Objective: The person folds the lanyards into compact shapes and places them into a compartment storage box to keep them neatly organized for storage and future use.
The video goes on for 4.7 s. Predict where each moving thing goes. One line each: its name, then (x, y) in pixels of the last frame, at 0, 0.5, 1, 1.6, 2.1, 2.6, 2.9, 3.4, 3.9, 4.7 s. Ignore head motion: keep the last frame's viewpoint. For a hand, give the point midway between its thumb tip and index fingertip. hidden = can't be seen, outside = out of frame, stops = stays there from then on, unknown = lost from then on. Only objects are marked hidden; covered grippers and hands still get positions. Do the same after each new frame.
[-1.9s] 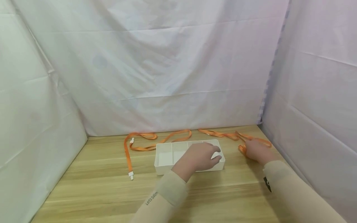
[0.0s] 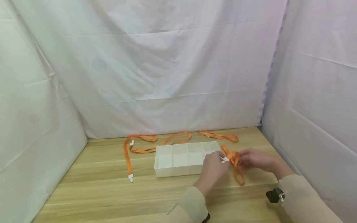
orange lanyard with white clip: (234, 161) (232, 165) (230, 166) (227, 153) (224, 149) (221, 152) (224, 153) (225, 151) (223, 148) (212, 143)
left hand: (229, 163) (228, 156) (227, 154) (225, 157) (223, 152) (225, 149) (223, 149) (227, 155) (227, 161) (220, 170)
right hand: (237, 162) (230, 156) (228, 148) (229, 142) (226, 139) (221, 149) (219, 152) (219, 142) (218, 129) (210, 121)

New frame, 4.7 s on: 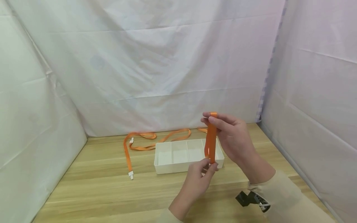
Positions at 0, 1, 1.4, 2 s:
orange lanyard with white clip: (211, 139) (202, 134) (204, 133) hidden
left hand: (219, 166) (209, 157) (209, 156) unknown
right hand: (209, 117) (202, 113) (202, 111) unknown

